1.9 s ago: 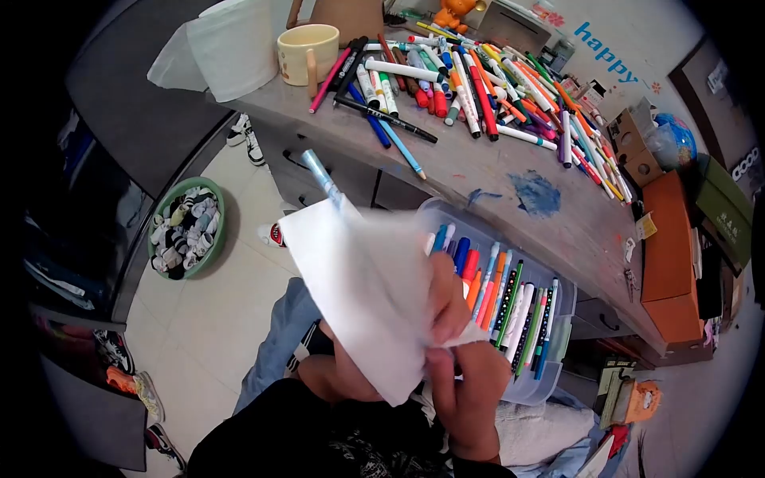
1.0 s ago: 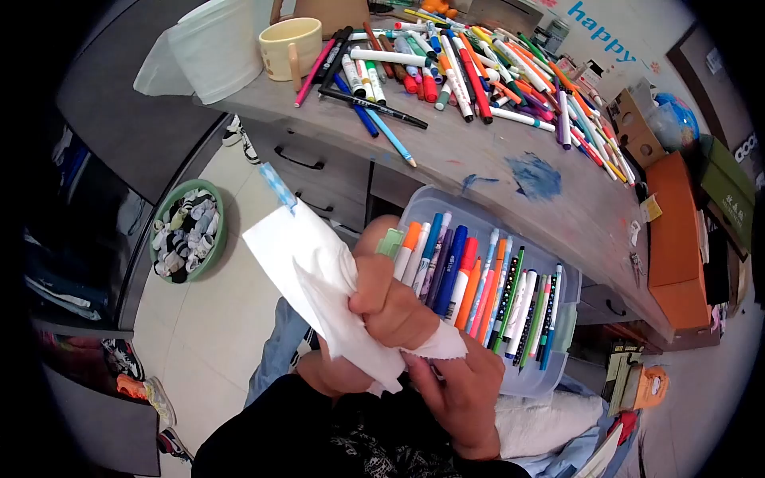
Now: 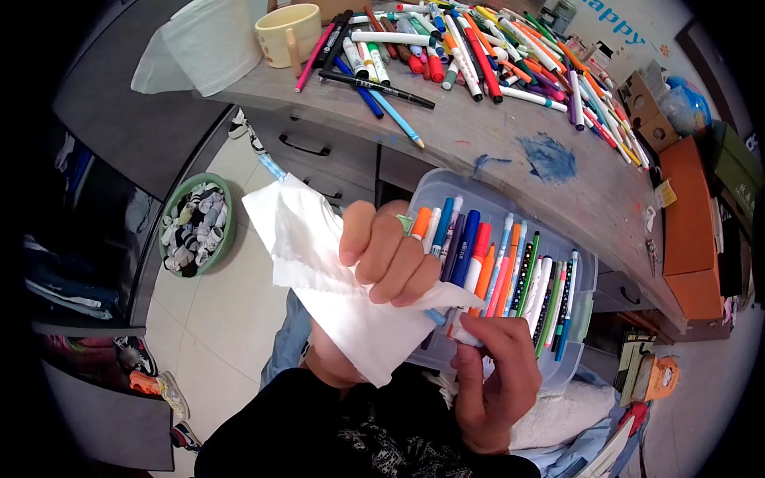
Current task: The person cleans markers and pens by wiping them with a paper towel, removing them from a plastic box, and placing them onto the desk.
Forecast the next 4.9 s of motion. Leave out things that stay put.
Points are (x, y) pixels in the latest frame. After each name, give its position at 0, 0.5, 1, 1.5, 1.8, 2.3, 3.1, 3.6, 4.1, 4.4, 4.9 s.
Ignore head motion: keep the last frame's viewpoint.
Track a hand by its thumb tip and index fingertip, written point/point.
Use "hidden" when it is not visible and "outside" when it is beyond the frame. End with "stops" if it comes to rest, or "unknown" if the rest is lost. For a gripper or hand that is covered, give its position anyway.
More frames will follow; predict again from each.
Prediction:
white paper towel: (331, 275) (337, 283) (353, 298) (368, 299) (371, 299) (359, 290) (345, 282) (335, 271) (308, 272) (316, 260) (392, 252)
light blue patterned pencil: (275, 170) (277, 179) (272, 208) (317, 203) (339, 220) (483, 374) (473, 360) (475, 351) (490, 342) (504, 325) (545, 369)
left hand: (329, 216)/(340, 262) (319, 221)/(345, 277) (371, 271)/(366, 308) (404, 274)/(393, 314) (412, 276)/(404, 321) (372, 241)/(377, 291) (337, 228)/(354, 283) (342, 217)/(347, 271) (293, 220)/(309, 270) (302, 216)/(345, 215) (388, 235)/(443, 194)
right hand: (449, 347)/(463, 320) (445, 346)/(466, 334) (453, 353)/(476, 345) (472, 363)/(489, 355) (478, 374)/(497, 366) (488, 381)/(504, 370) (492, 380)/(507, 370) (506, 385)/(522, 374) (551, 380)/(564, 372) (578, 384)/(592, 368) (566, 407)/(580, 377)

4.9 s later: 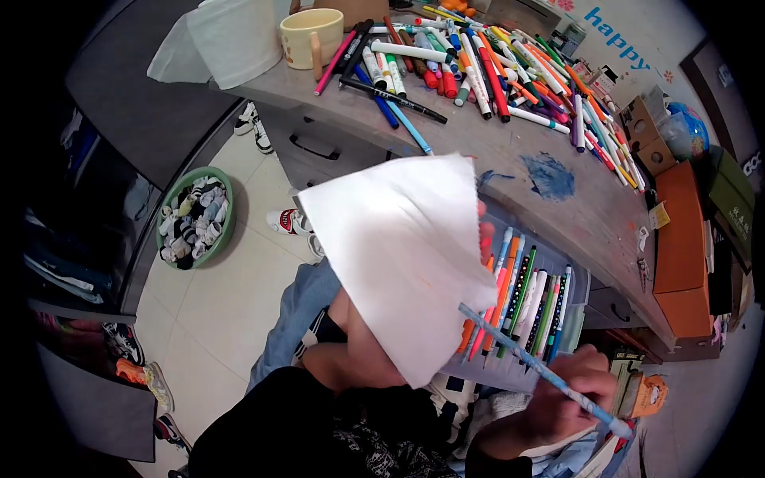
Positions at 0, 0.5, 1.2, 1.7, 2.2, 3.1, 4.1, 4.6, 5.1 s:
white paper towel: (406, 253) (422, 262) (376, 288) (438, 259) (460, 256) (403, 243) (377, 228) (375, 229) (327, 217)
light blue patterned pencil: (540, 369) (453, 303) (468, 348) (489, 293) (509, 295) (622, 332) (552, 311) (536, 309) (536, 309)
left hand: (406, 236)/(454, 204) (423, 242)/(469, 247) (393, 223)/(405, 268) (387, 237)/(461, 235) (385, 258)/(459, 226) (344, 241)/(376, 218) (315, 238)/(343, 212) (311, 237)/(348, 217) (280, 217)/(313, 195)
right hand: (560, 404)/(572, 378) (460, 346)/(475, 334) (458, 359)/(473, 346) (506, 340)/(482, 357) (531, 336)/(493, 356) (597, 355)/(598, 348) (557, 336)/(571, 320) (547, 333)/(564, 316) (528, 342)/(542, 318)

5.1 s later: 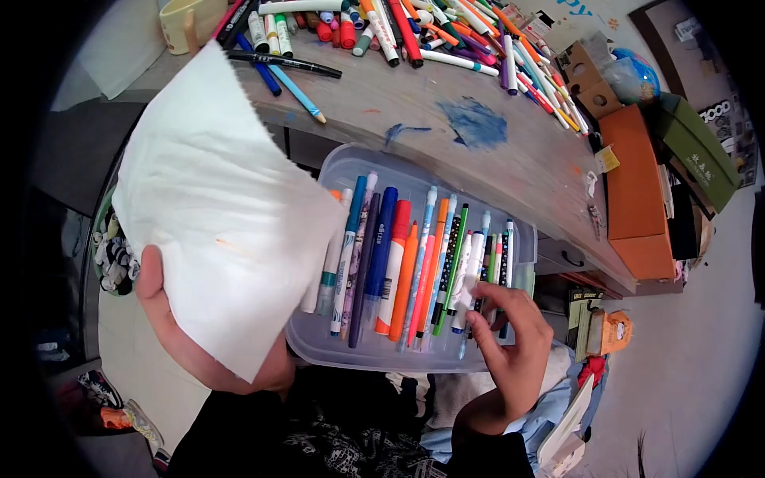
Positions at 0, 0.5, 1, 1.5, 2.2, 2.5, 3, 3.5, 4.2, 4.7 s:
white paper towel: (221, 215) (202, 219) (380, 316) (485, 316) (556, 152) stops
clear plastic tray filled with pens: (410, 263) (410, 263) (410, 263) (410, 263) (410, 263) (410, 263) (410, 263) (432, 282) (401, 325) (335, 303)
white lid with green handle: (567, 422) (567, 422) (567, 422) (567, 422) (567, 422) (567, 422) (575, 420) (567, 416) (611, 409) (477, 385)
left hand: (145, 245)/(191, 198) (121, 265)/(162, 204) (283, 325)/(308, 218) (416, 384)/(420, 341) (288, 260)/(300, 257) (267, 256)/(272, 254) (254, 257)/(268, 251) (342, 340)/(311, 232) (263, 364)/(271, 272) (261, 334)/(267, 277)
right hand: (473, 319)/(486, 289) (455, 334)/(454, 301) (490, 434)/(534, 313) (567, 338)/(569, 309) (602, 161)/(612, 150) (582, 309)/(575, 321) (553, 419)/(566, 421) (573, 414)/(575, 412) (619, 406)/(622, 400) (520, 422)/(534, 394)

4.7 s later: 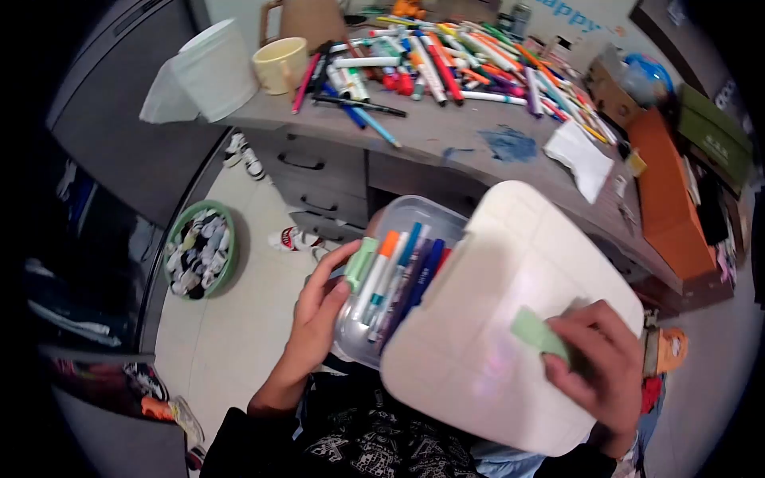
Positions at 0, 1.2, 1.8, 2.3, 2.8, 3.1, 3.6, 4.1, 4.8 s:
white lid with green handle: (512, 320) (436, 278) (443, 276) (473, 301) (501, 293) (496, 292) (462, 286) (471, 285) (494, 295)
left hand: (351, 282)/(360, 245) (362, 261)/(364, 240) (375, 287)/(370, 243) (381, 274)/(370, 238) (383, 272)/(371, 235) (353, 255)/(359, 238) (370, 254)/(371, 260) (362, 257)/(375, 252) (377, 260)/(384, 248)
right hand: (550, 359)/(556, 322) (463, 316)/(457, 285) (461, 315)/(458, 286) (588, 305)/(587, 303) (551, 339)/(551, 353) (554, 336)/(550, 349) (552, 345)/(543, 337) (548, 339)/(536, 340) (519, 319)/(521, 305)

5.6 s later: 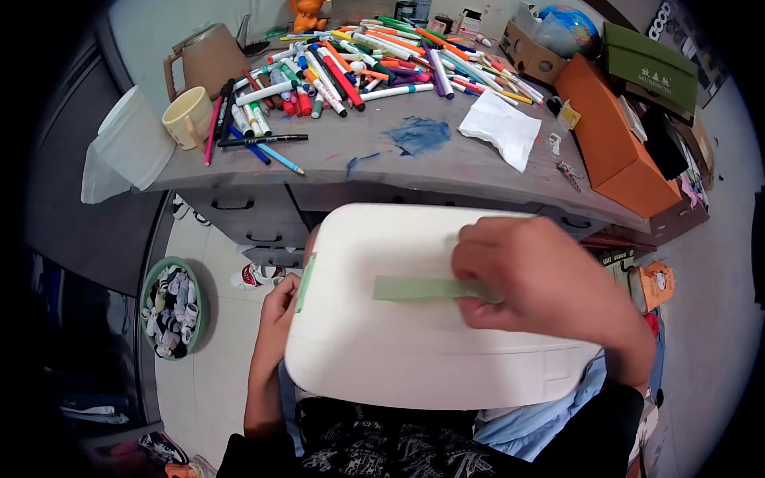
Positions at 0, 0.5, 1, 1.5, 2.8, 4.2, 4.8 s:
white paper towel: (502, 128) (502, 128) (502, 128) (502, 128) (502, 128) (502, 128) (454, 170)
clear plastic tray filled with pens: hidden hidden (644, 393) (638, 409) hidden hidden hidden
empty clear plastic box with green latches: hidden (397, 309) (415, 309) (416, 302) (398, 258) (404, 254) (384, 256)
white lid with green handle: (442, 305) (568, 296) (666, 365) (626, 381) (628, 357) stops
left hand: (309, 288)/(310, 293) (307, 288)/(303, 302) (302, 281)/(305, 298) (294, 277)/(307, 287) (297, 233)/(300, 248) (302, 241)/(304, 259) (340, 255)/(383, 250)
right hand: (478, 305)/(483, 276) (623, 303)/(633, 286) (677, 379)/(683, 379) (627, 392)/(630, 392) (500, 256)/(480, 243) (504, 137)/(512, 125) (502, 149)/(493, 147)

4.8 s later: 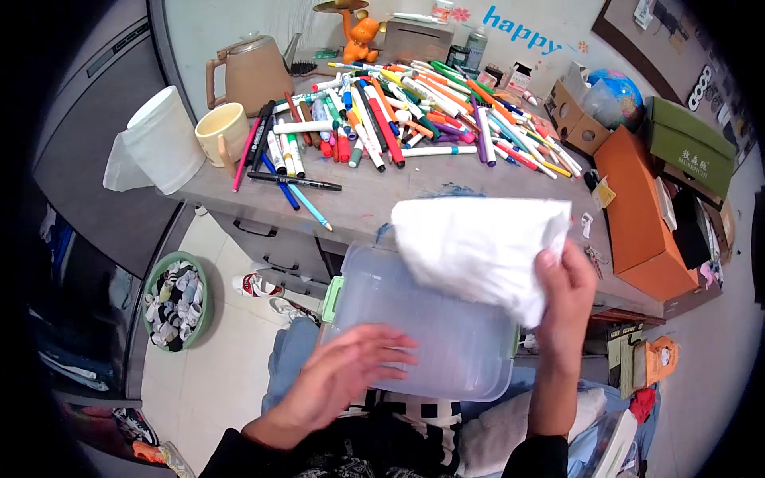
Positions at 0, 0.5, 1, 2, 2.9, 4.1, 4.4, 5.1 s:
white paper towel: (484, 251) (378, 310) (213, 256) (262, 263) (316, 331) (347, 310) (326, 313) (377, 304)
black marker with white lettering: (294, 180) (294, 180) (294, 180) (310, 210) (266, 283) (392, 350) (402, 342) (416, 352)
left hand: (358, 338)/(401, 331) (292, 269)/(382, 241) (172, 278)/(189, 249) (197, 275)/(230, 220) (267, 313)/(297, 320) (308, 293)/(332, 293) (285, 286)/(301, 288) (312, 292)/(392, 260)
right hand: (539, 253)/(529, 244) (437, 448)/(420, 428) outside (368, 259)/(373, 251) (363, 355)/(373, 340) (401, 362)/(415, 363) (437, 361)/(451, 365) (433, 378)/(460, 356)

